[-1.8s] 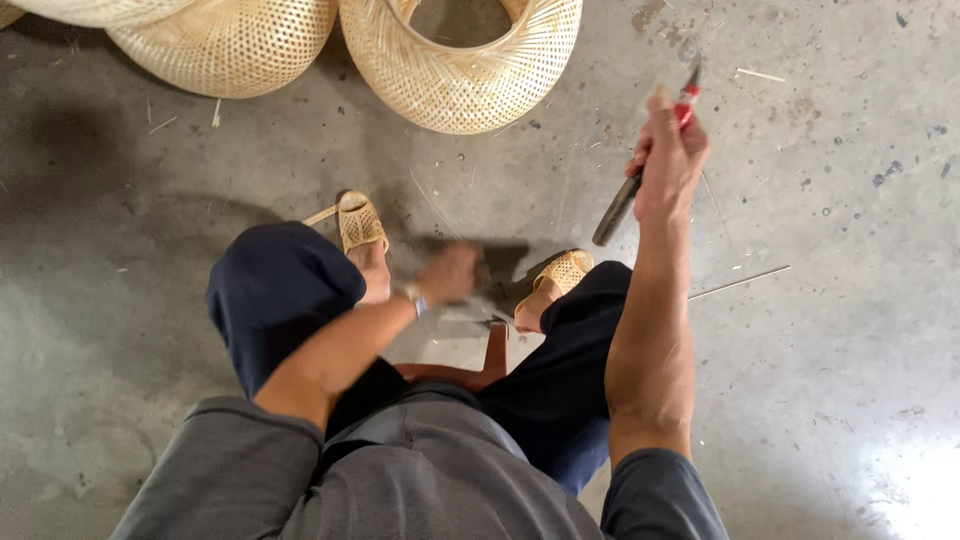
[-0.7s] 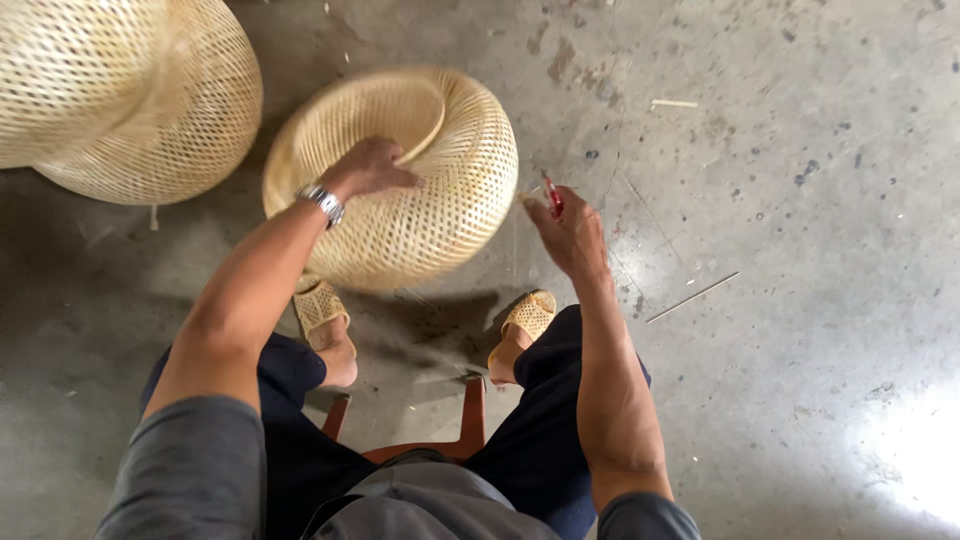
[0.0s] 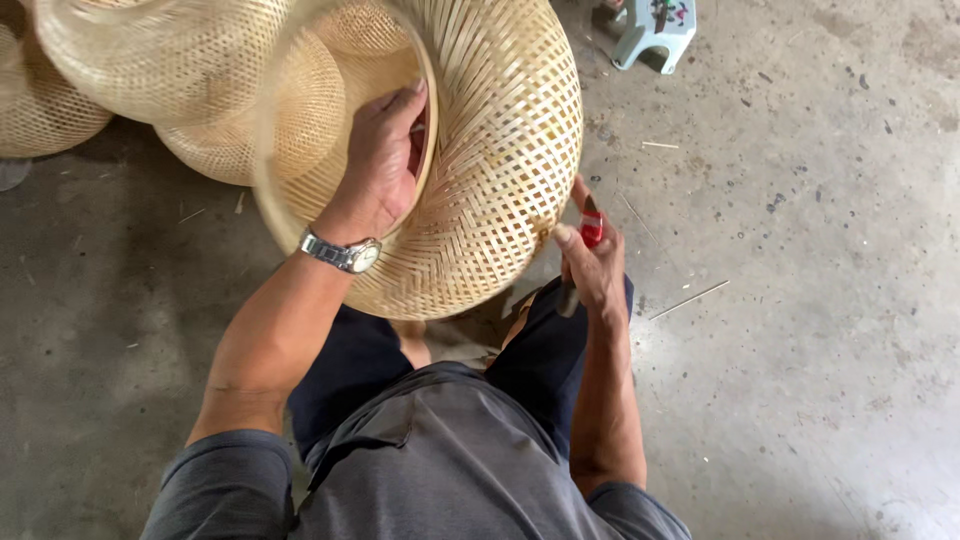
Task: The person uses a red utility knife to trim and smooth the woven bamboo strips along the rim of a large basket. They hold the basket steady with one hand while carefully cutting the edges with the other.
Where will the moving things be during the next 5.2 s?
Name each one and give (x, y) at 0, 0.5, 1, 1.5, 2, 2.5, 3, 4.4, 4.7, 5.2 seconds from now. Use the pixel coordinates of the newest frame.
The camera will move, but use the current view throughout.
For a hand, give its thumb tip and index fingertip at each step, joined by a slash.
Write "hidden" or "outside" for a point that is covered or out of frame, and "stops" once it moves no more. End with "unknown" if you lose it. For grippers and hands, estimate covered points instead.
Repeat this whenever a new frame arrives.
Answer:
round woven bamboo basket: (420, 143) (305, 169) (253, 203) (260, 216) (258, 230) (253, 240) (252, 236) (258, 232) (253, 235) (267, 237)
red knife with long dark handle: (582, 258) (547, 245) (579, 253) (546, 285) (538, 303) (541, 304) (549, 311) (522, 313) (537, 281) (534, 291)
left hand: (421, 77)/(437, 91) (432, 147)/(456, 141) (439, 176)/(453, 132) (455, 201)/(450, 151) (464, 214)/(454, 167) (466, 221)/(456, 173) (465, 221)/(457, 170) (450, 213)/(435, 161) (429, 205)/(413, 154) (435, 212)/(433, 157)
right hand: (558, 227)/(578, 182) (544, 204)/(531, 180) (599, 201)/(576, 183) (538, 242)/(519, 241) (525, 244)/(509, 249) (523, 247)/(508, 256) (523, 242)/(506, 261) (499, 250)/(488, 264) (506, 263)/(506, 260) (467, 283)/(482, 224)

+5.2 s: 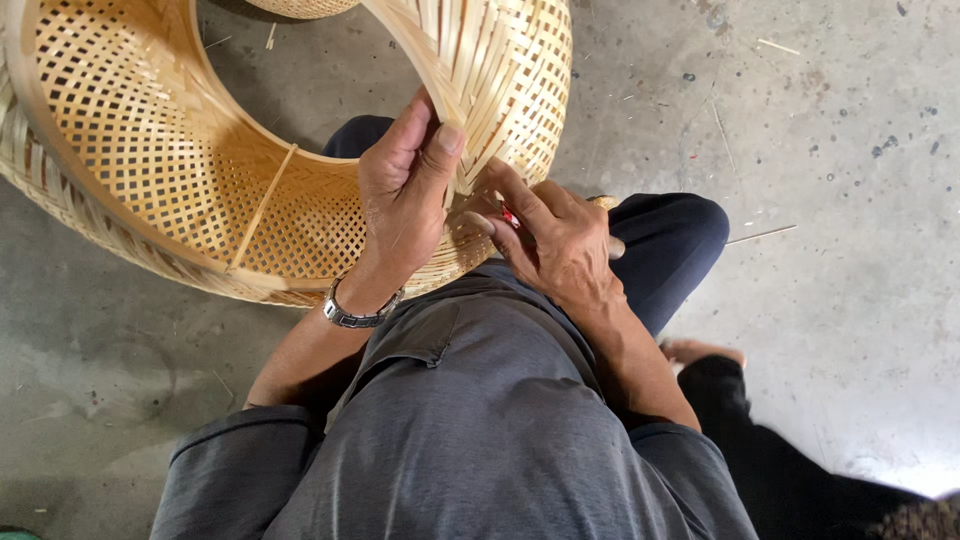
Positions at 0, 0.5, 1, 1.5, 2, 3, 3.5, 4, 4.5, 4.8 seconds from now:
round woven bamboo basket: (278, 105) (287, 106) (287, 103) (287, 104) (282, 110) (285, 106) (299, 99) (301, 111) stops
red knife with long dark handle: (546, 233) (548, 232) (558, 235) (545, 237) (548, 234) (545, 255) (577, 242) (568, 254) stops
left hand: (451, 132)/(451, 74) (458, 138)/(439, 67) (455, 169)/(422, 55) (461, 192)/(431, 69) (454, 189)/(424, 70) (475, 166)/(464, 115) (492, 181)/(490, 139) (505, 193)/(514, 156) (512, 199)/(516, 166) (514, 198)/(515, 165)
right hand: (476, 223)/(497, 156) (480, 221)/(498, 158) (503, 209)/(503, 156) (501, 226)/(498, 165) (506, 223)/(493, 162) (504, 232)/(496, 177) (558, 210)/(540, 189) (550, 197)/(546, 214) (557, 178)/(539, 193) (562, 174)/(539, 190)

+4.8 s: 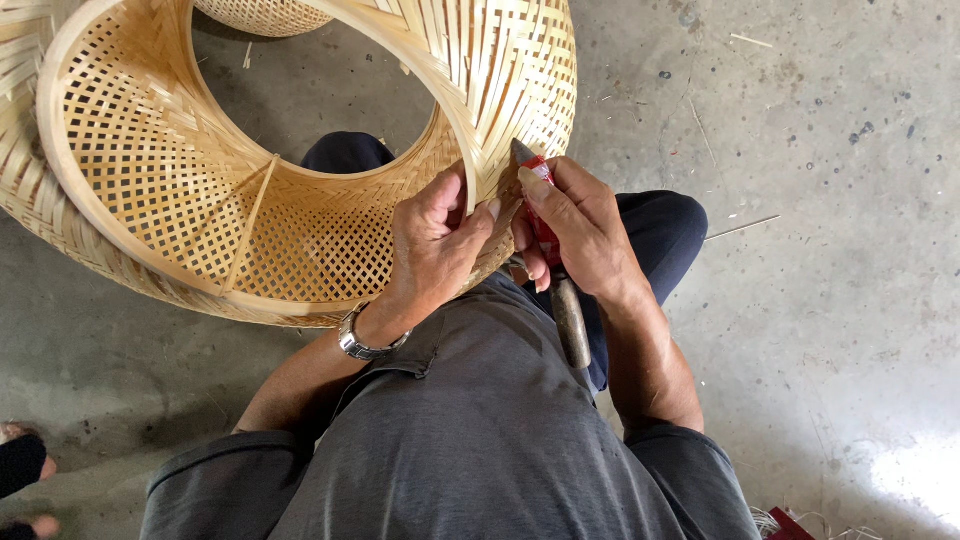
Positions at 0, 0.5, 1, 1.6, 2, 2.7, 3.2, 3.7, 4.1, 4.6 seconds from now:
round woven bamboo basket: (273, 126) (281, 112) (296, 112) (321, 108) (323, 106) (321, 106) (305, 103) (302, 103) stops
red knife with long dark handle: (552, 249) (624, 183) (677, 85) (667, 89) (662, 92) (650, 114) (690, 115) (653, 136) (657, 123) (683, 116)
left hand: (493, 200)/(493, 167) (489, 198)/(492, 173) (486, 202)/(497, 169) (499, 205)/(507, 167) (500, 211)/(512, 169) (503, 210)/(512, 168) (486, 186)/(492, 158) (487, 188)/(489, 152) (486, 185)/(486, 147) (488, 181)/(481, 141)
right hand: (538, 174)/(517, 190) (573, 169)/(577, 159) (582, 130)/(595, 107) (581, 136)/(584, 110) (585, 123)/(575, 111) (582, 113)/(563, 122) (574, 123)/(567, 108) (546, 154)/(542, 127) (535, 158)/(547, 124) (551, 139)/(548, 117)

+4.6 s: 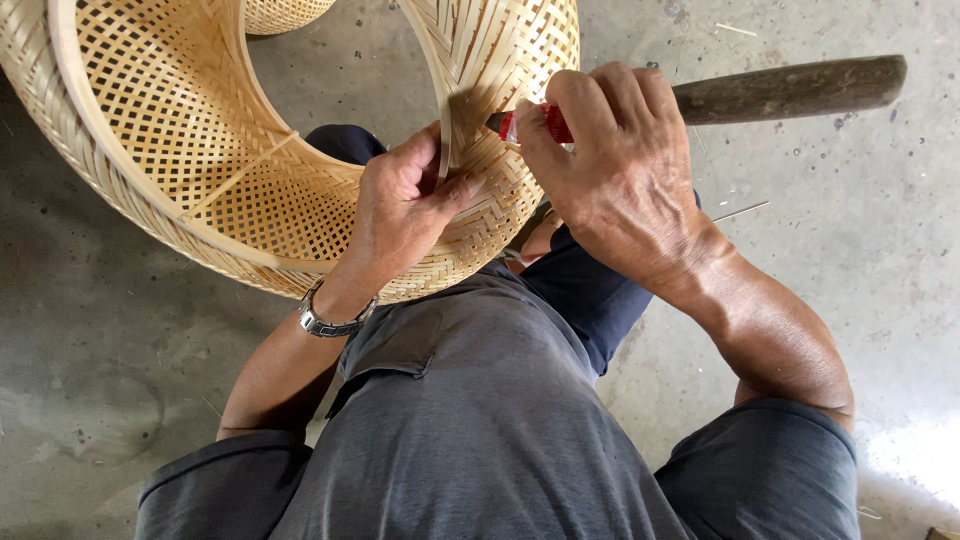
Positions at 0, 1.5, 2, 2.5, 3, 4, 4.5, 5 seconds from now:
round woven bamboo basket: (285, 100) (256, 101) (264, 99) (262, 102) (269, 101) (266, 113) stops
red knife with long dark handle: (675, 105) (630, 42) (629, 43) (631, 82) (627, 100) (608, 176) (604, 168) (648, 150)
left hand: (482, 178)/(473, 139) (455, 147)/(450, 108) (465, 146)/(456, 101) (463, 146)/(456, 107) (463, 155)/(462, 127) (462, 174)/(467, 139) (471, 177)/(472, 148) (477, 166)/(468, 114)
right hand: (545, 133)/(541, 111) (511, 78)/(519, 86) (514, 70)/(519, 83) (514, 102)/(506, 80) (525, 143)/(504, 103) (527, 173)/(510, 131) (513, 175)/(502, 139) (511, 170)/(505, 138)

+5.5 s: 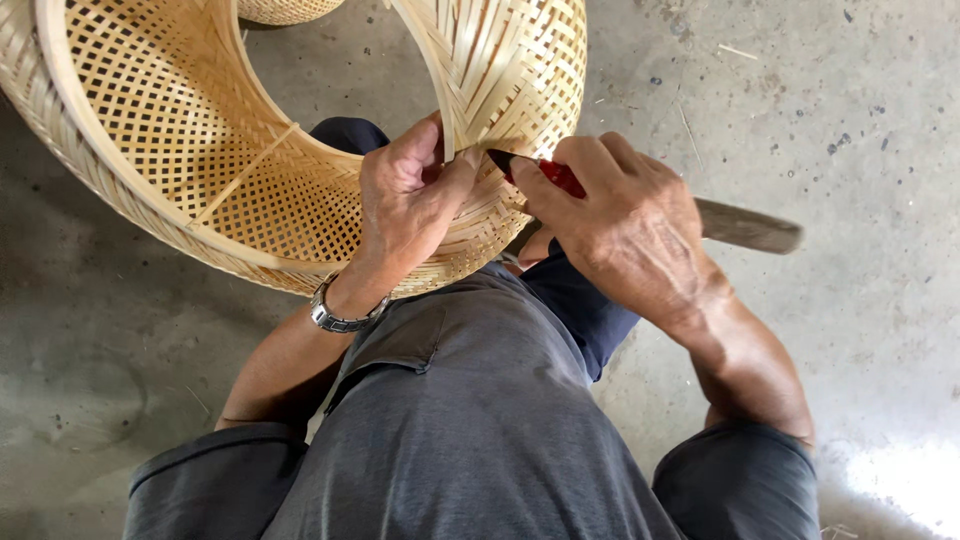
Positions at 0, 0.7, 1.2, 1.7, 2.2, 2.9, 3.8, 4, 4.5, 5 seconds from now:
round woven bamboo basket: (285, 96) (286, 96) (351, 102) (320, 46) (303, 55) (329, 76) (287, 76) (287, 75) (283, 77) (280, 81)
red knife with long dark handle: (638, 201) (611, 191) (595, 205) (577, 169) (571, 165) (579, 165) (577, 224) (565, 224) (537, 216) (537, 223)
left hand: (470, 154)/(476, 115) (472, 155)/(474, 133) (483, 124)/(473, 137) (493, 100)/(474, 74) (490, 122)/(472, 87) (474, 145)/(478, 67) (460, 154)/(470, 76) (462, 152)/(473, 93) (461, 153)/(469, 107) (467, 157)/(472, 120)
right hand: (532, 208)/(521, 163) (520, 217)/(520, 155) (577, 150)/(581, 115) (567, 107)/(574, 57) (562, 118)/(565, 71) (571, 114)/(575, 66) (582, 158)/(551, 162) (563, 163)/(539, 177) (513, 154)/(498, 172) (512, 154)/(491, 173)

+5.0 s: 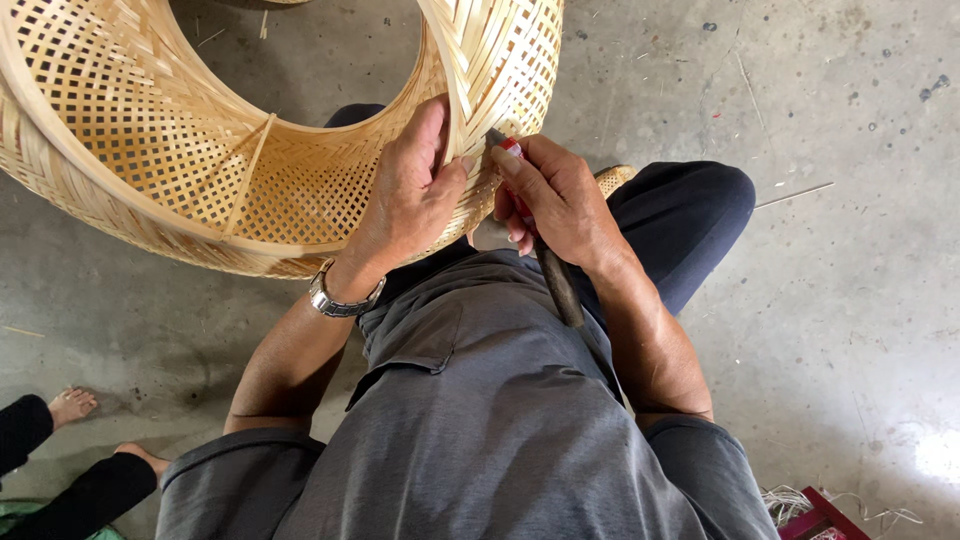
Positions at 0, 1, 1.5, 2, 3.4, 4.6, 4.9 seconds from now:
red knife with long dark handle: (540, 225) (556, 208) (555, 188) (552, 182) (556, 203) (574, 181) (570, 183)
left hand: (464, 155)/(467, 115) (455, 145)/(458, 115) (440, 144)/(445, 106) (443, 155)/(445, 126) (451, 161)/(440, 145) (452, 165)/(447, 158) (457, 167)/(459, 153)
right hand: (509, 151)/(490, 172) (505, 171)/(504, 184) (491, 182)/(476, 122) (487, 177)/(476, 126) (504, 175)/(474, 127) (503, 207)/(474, 145) (501, 225)/(479, 151)

